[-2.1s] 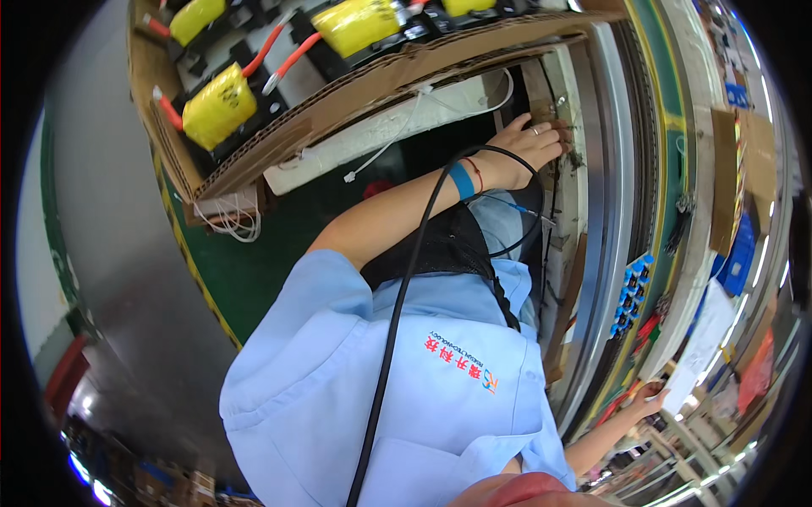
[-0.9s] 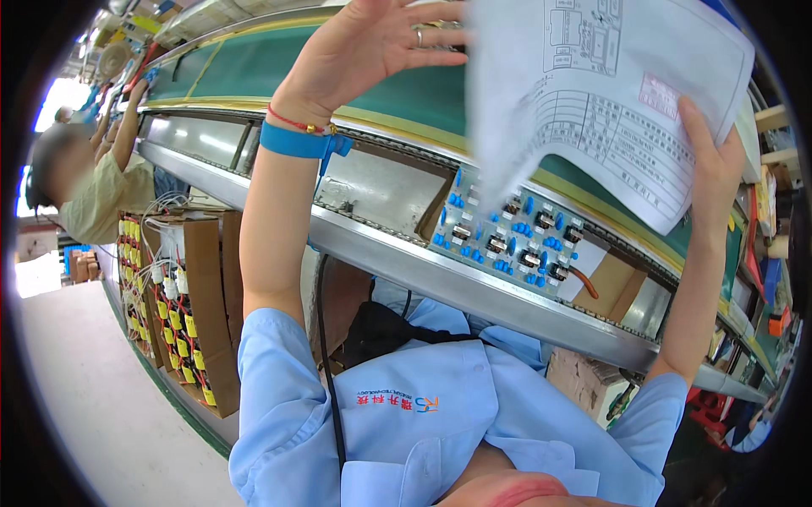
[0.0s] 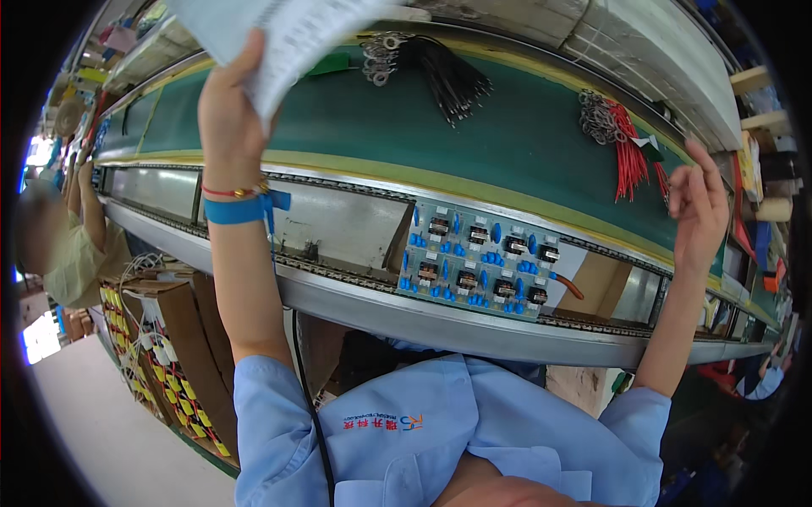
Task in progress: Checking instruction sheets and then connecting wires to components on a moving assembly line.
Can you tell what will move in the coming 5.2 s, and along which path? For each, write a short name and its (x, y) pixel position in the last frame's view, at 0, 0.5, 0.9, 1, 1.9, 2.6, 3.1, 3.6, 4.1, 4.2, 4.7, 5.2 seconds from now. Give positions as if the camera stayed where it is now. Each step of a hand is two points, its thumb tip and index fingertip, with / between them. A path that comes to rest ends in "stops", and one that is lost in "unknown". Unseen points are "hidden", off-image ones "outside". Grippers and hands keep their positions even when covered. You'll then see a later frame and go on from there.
white printed instruction sheet: (285, 32) (360, 21) (396, 25) (399, 24) (505, 86) hidden hidden (188, 483) (183, 467) (182, 464) (179, 449) (142, 471)
small red wire bundle with green tag: (660, 171) (660, 171) (666, 183) (666, 187) hidden hidden hidden hidden hidden hidden hidden (691, 193)
left hand: (255, 27)/(275, 17) (280, 31)/(306, 20) (306, 48)/(328, 42) (308, 48)/(328, 42) (333, 47)/(347, 38) (145, 242)/(148, 209) (183, 400)/(172, 381) (169, 477)/(152, 462) unknown
right hand: (698, 169)/(687, 141) (672, 159)/(673, 145) (680, 166)/(669, 165) (681, 170)/(670, 166) (680, 155)/(680, 137) (553, 235)/(530, 213) (313, 208)/(306, 190) (280, 194)/(278, 159) (269, 208)/(271, 187) (264, 204)/(274, 179) (235, 265)/(234, 204) (411, 414)/(373, 397)

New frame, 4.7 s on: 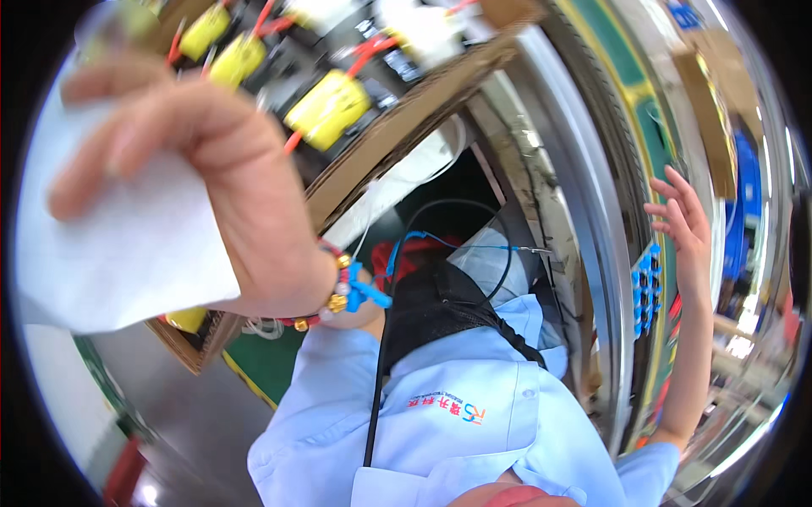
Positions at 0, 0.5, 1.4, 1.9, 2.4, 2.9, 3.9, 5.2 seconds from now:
white printed instruction sheet: (127, 241) hidden (701, 6) (690, 61) (670, 24) (631, 28) (107, 359) (547, 139)
left hand: (65, 221)/(74, 116) (64, 211)/(66, 124) (621, 4)/outside (636, 22)/(626, 20) (613, 11)/(605, 14) (587, 11)/(591, 22) (73, 278)/(130, 114) (460, 155)/(508, 140)
right hand: (672, 200)/(669, 169) (617, 349)/(631, 323) unknown

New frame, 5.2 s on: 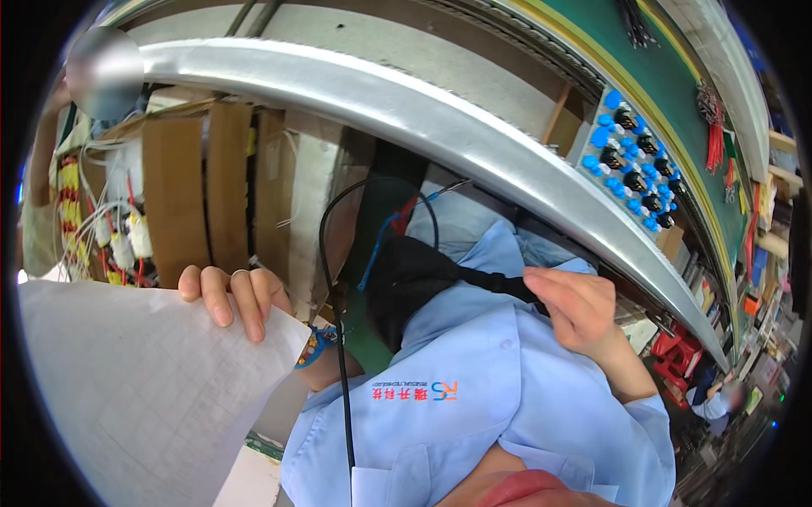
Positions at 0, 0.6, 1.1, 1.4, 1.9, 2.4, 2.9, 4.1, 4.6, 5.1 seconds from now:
white printed instruction sheet: (152, 387) (207, 233) (144, 296) (176, 401) (167, 389) (309, 370) (396, 255) (391, 264) (384, 265) (397, 246)
left hand: (183, 329)/(189, 297) (233, 210)/(219, 216) (160, 228)/(163, 238) (154, 289)/(170, 309) (195, 333)/(216, 354) (308, 328)/(319, 334) (367, 291)/(367, 277) (371, 300)/(375, 288) (366, 313)/(368, 300) (357, 335)/(349, 320)
right hand: (555, 297)/(538, 282) (555, 315)/(548, 309) (578, 303)/(565, 300) (691, 294)/(682, 268) (647, 72)/(620, 50) (693, 123)/(672, 95) (573, 269)/(551, 247) (593, 1)/(594, 4) (543, 14)/outside (485, 62)/(484, 51)

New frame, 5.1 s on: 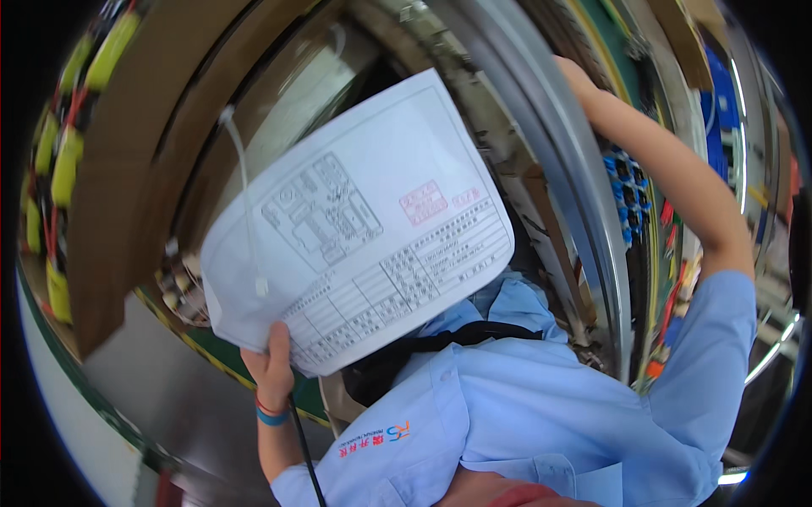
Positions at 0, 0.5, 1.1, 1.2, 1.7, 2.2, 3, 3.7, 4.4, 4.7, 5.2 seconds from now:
white printed instruction sheet: (362, 228) (362, 251) (347, 247) (335, 242) (314, 222) (411, 279) (691, 0) (672, 173) (679, 174) (664, 178) (661, 174)
left hand: (277, 329)/(269, 307) (268, 316)/(267, 294) (260, 322)/(257, 302) (253, 325)/(251, 306) (259, 320)/(235, 265) (333, 322)/(335, 293) (667, 19)/(659, 30) (716, 132)/(707, 112) (675, 100)/(668, 92) (666, 123)/(660, 114) (658, 123)/(647, 112)
right hand: (524, 86)/(523, 80) (495, 64)/(494, 60) (511, 58)/(509, 54) (532, 64)/(534, 57) (603, 264)/(610, 260) (545, 358)/(550, 353) (410, 414)/(407, 413) (424, 369)/(423, 365) (675, 269)/(672, 252) (662, 244)/(658, 234) (653, 251)/(649, 243)

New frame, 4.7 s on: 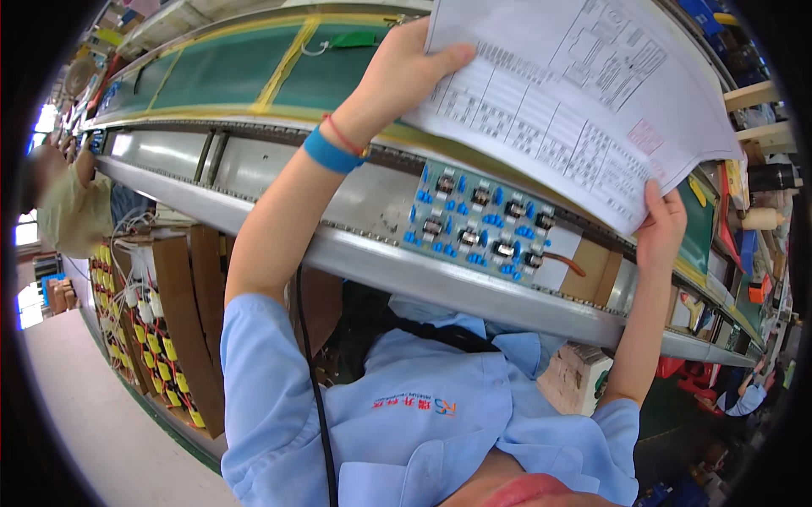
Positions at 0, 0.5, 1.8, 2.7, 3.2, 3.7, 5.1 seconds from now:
white printed instruction sheet: (577, 101) (569, 100) (569, 104) (570, 141) (560, 141) (568, 133) (613, 150)
left hand: (471, 52)/(470, 41) (466, 63)/(459, 58) (462, 56)/(452, 43) (474, 52)/(467, 42) (483, 61)/(472, 51) (478, 74)/(470, 58) (435, 4)/outside
right hand: (659, 183)/(653, 166) (648, 204)/(642, 191) (646, 213)/(640, 196) (663, 191)/(653, 173) (668, 195)/(657, 178) (667, 189)/(659, 173) (714, 134)/(703, 115)

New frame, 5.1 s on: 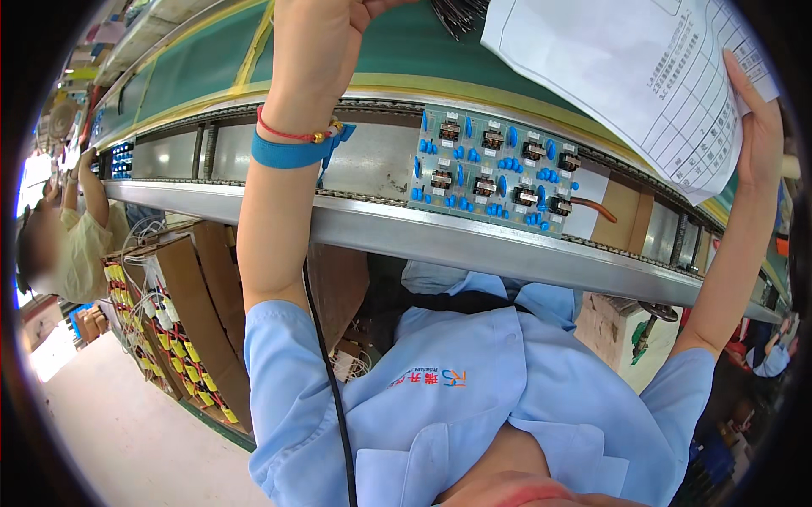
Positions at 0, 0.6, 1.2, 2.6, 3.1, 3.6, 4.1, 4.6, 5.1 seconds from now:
white printed instruction sheet: (634, 76) (592, 82) (592, 86) (532, 68) (529, 73) (523, 63) (529, 25) (531, 62) (533, 62)
right hand: (739, 60)/(723, 41) (709, 53)/(695, 38) (691, 46)/(670, 26) (670, 113)/(659, 92) (674, 119)/(663, 97) (672, 116)/(663, 93) (666, 122)/(659, 94) (673, 115)/(666, 89) (675, 114)/(665, 92)

